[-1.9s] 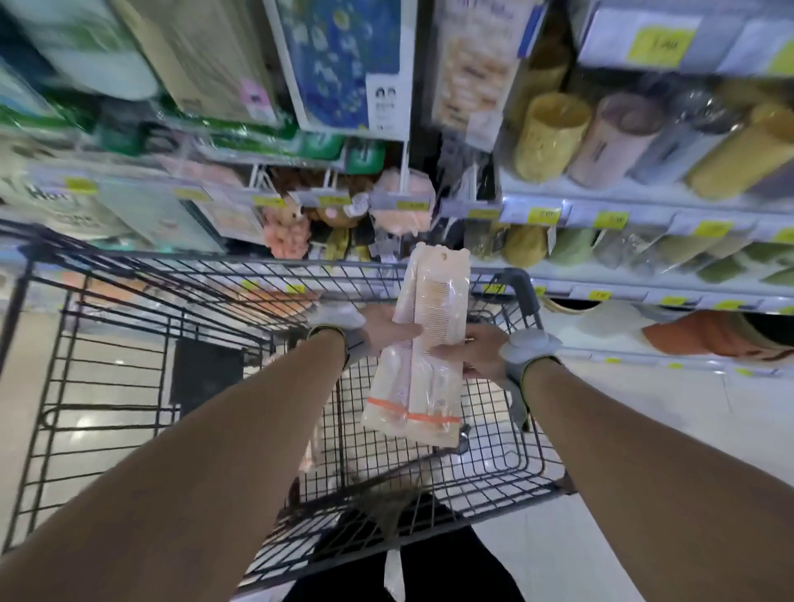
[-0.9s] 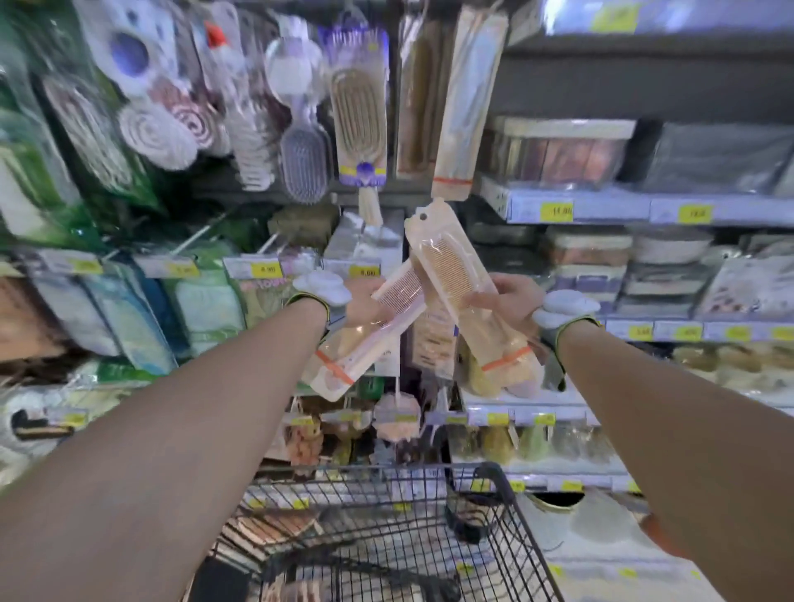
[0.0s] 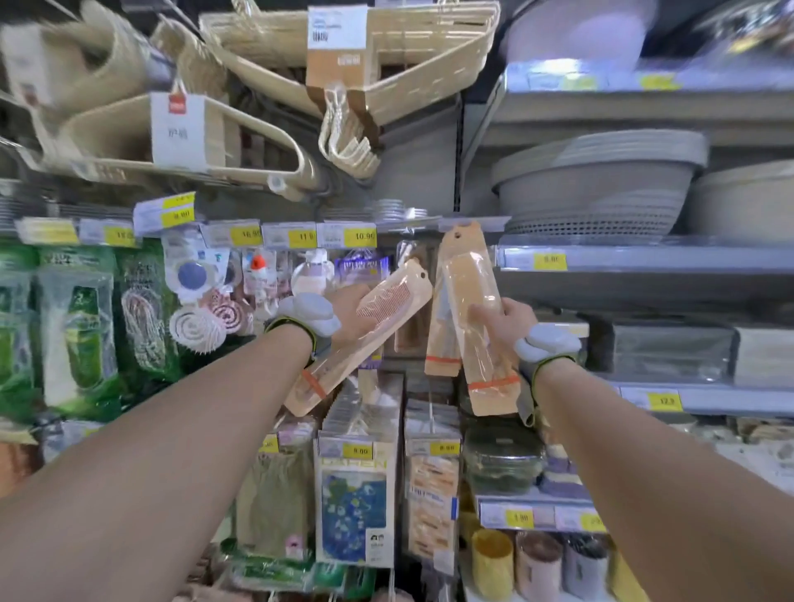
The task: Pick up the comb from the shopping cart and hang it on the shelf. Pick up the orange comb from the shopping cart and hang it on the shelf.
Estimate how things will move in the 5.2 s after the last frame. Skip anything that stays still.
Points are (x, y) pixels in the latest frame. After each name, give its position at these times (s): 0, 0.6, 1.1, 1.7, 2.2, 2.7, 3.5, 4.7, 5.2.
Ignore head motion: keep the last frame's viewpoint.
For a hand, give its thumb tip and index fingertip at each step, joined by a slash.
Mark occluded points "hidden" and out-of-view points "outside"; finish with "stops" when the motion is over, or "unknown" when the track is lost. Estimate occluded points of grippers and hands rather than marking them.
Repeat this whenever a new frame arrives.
pink comb in peach sleeve: (360, 338) (373, 327) (407, 321) (426, 326) (445, 328) (456, 320) stops
2.90 price tag holder: (471, 225) (471, 225) (471, 225) (471, 225) (471, 225) (471, 227) (470, 243) stops
left hand: (378, 318)/(378, 299) (393, 312)/(391, 288) (426, 302)/(426, 254) (440, 300)/(434, 261) (447, 316)/(429, 277) (425, 304)/(409, 268) (354, 377)/(338, 380) outside outside
right hand: (474, 307)/(477, 315) (472, 305)/(477, 322) (492, 288)/(491, 308) (508, 272)/(519, 256) (509, 280)/(517, 260) (492, 265)/(483, 223) (429, 373)/(430, 380) outside outside

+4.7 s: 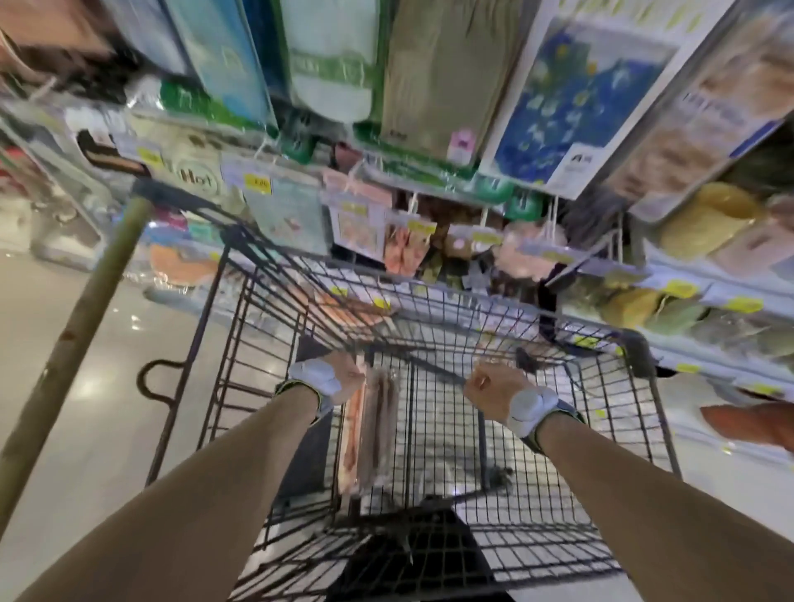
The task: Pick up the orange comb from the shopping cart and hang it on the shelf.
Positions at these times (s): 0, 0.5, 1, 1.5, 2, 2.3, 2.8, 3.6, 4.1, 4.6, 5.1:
orange comb in clear pack: hidden hidden hidden (379, 415) (395, 423) (410, 420) (458, 415) (784, 258) hidden hidden hidden
orange comb in clear pack: (354, 422) (354, 422) (357, 420) (365, 431) (375, 451) (390, 450) (411, 443) (537, 291) (722, 27) hidden hidden
left hand: (361, 374)/(345, 395) (363, 423)/(346, 417) (361, 431)/(352, 416) (366, 424)/(368, 408) (375, 417)/(363, 410) (393, 409)/(377, 416) (436, 396)/(435, 393) (620, 243)/(612, 188) outside unknown
right hand: (470, 383)/(476, 392) (439, 430)/(436, 442) (395, 436)/(391, 432) (376, 419)/(382, 420) (395, 421)/(395, 422) (404, 413)/(408, 419) (452, 407)/(449, 408) (723, 237)/(716, 195) outside unknown

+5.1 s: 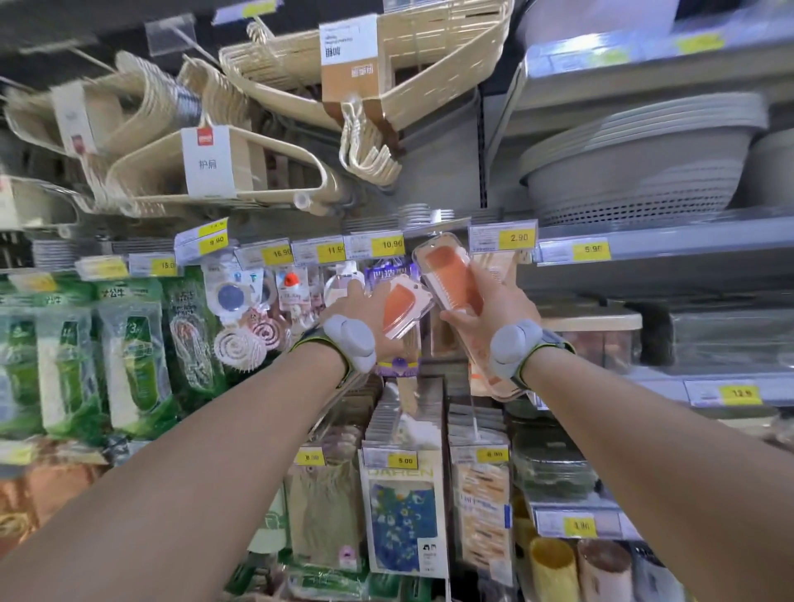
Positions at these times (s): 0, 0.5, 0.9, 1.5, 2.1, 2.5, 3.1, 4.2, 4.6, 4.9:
orange comb in clear pack: (382, 325) (373, 328) (378, 331) (415, 322) (431, 326) (433, 316) (444, 330) stops
left hand: (402, 341)/(386, 278) (395, 325)/(380, 269) (407, 321)/(393, 266) (449, 302)/(428, 247) (464, 299)/(421, 268) (462, 300)/(434, 266) (444, 312)/(431, 305) outside outside outside
right hand: (443, 312)/(466, 265) (438, 314)/(466, 276) (443, 307)/(466, 284) (522, 238)/(526, 238) (541, 252)/(557, 239) (541, 253)/(556, 237) (540, 305)/(531, 285) outside outside outside

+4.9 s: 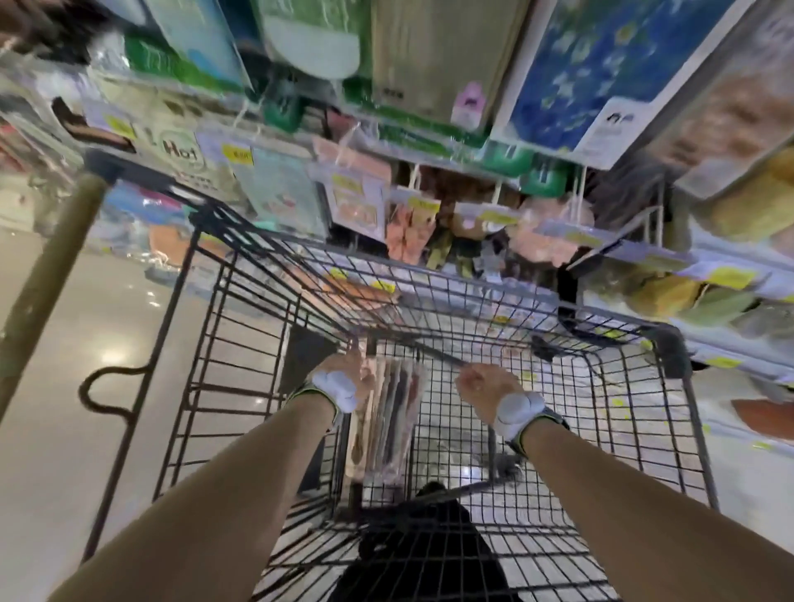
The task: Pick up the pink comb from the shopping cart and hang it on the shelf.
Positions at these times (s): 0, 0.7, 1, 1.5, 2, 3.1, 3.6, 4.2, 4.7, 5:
brown comb in pink pack: (360, 425) (365, 407) (365, 410) (371, 412) (378, 424) (432, 362) (553, 278) outside hidden hidden
brown comb in pink pack: hidden hidden hidden (396, 412) (416, 424) (574, 379) outside outside hidden hidden
left hand: (372, 372)/(357, 350) (373, 412)/(353, 399) (374, 414)/(363, 396) (382, 418)/(370, 398) (398, 421)/(369, 398) (462, 372)/(455, 303) (573, 291)/(604, 194) outside unknown
right hand: (462, 376)/(463, 384) (430, 415)/(424, 415) (414, 415)/(412, 417) (403, 405)/(405, 403) (422, 404)/(414, 409) (571, 326)/(560, 300) (771, 309)/outside outside unknown

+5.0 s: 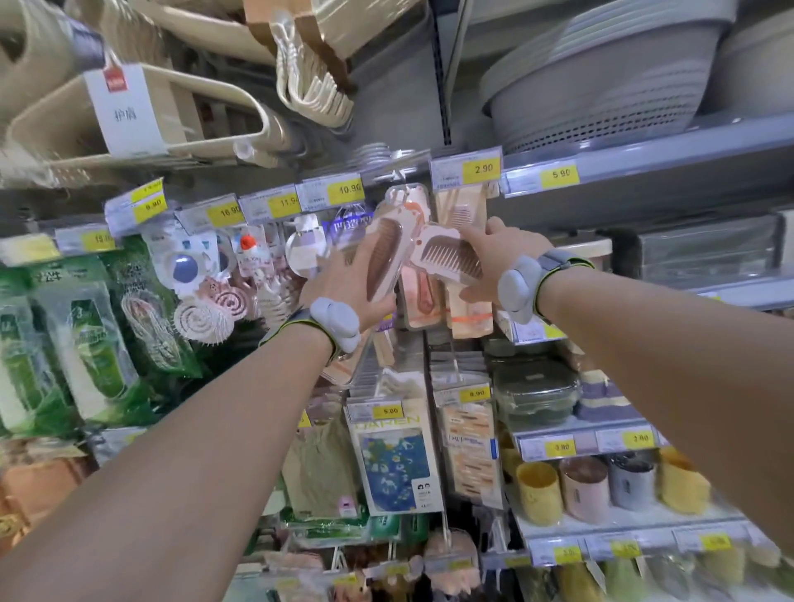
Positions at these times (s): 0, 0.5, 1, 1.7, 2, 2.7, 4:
brown comb in pink pack: (370, 294) (380, 268) (394, 271) (413, 252) (411, 265) (411, 265) hidden
brown comb in pink pack: (486, 276) (496, 254) (512, 264) (520, 274) (483, 271) (434, 268) (403, 280)
left hand: (394, 292)/(377, 230) (409, 265)/(382, 213) (421, 260)/(389, 229) (422, 252)/(399, 227) (394, 255)/(379, 232) (335, 277)/(322, 254) (312, 483)/(290, 509)
right hand: (464, 291)/(466, 232) (459, 265)/(477, 218) (472, 265)/(492, 222) (477, 269)/(495, 214) (444, 272)/(449, 203) (393, 245)/(423, 192) (376, 463)/(384, 471)

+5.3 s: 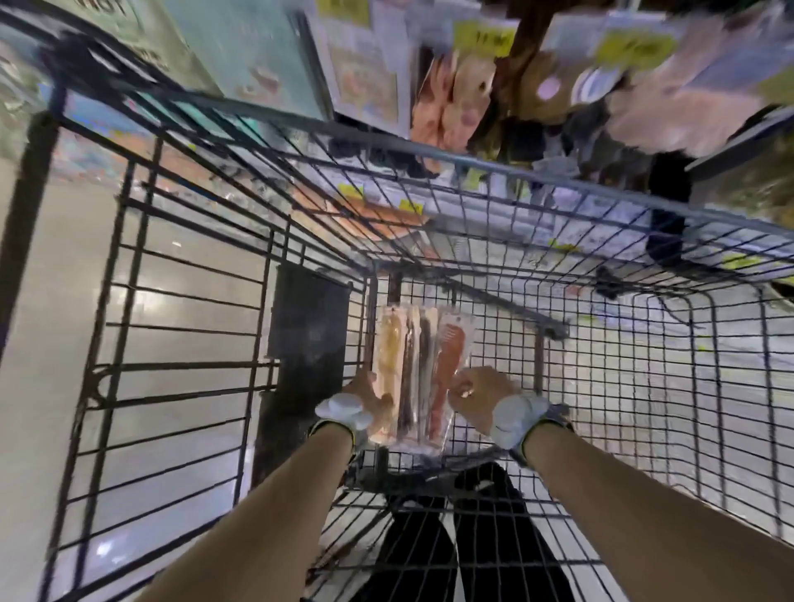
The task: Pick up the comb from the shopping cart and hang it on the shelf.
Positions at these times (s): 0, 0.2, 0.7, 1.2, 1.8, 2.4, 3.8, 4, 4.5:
yellow comb in clear pack: (388, 370) (388, 366) (395, 363) (414, 380) (457, 373) (613, 302) hidden hidden hidden
dark brown comb in pink pack: (409, 376) (409, 376) (416, 367) (425, 384) (499, 402) outside hidden hidden hidden
left hand: (393, 394)/(373, 379) (392, 396)/(372, 372) (408, 386)/(400, 358) (428, 396)/(413, 367) (501, 397)/(455, 325) (739, 379)/(694, 111) unknown
right hand: (447, 391)/(444, 391) (427, 388)/(428, 374) (419, 380)/(420, 366) (435, 388)/(426, 367) (513, 362)/(503, 337) outside unknown

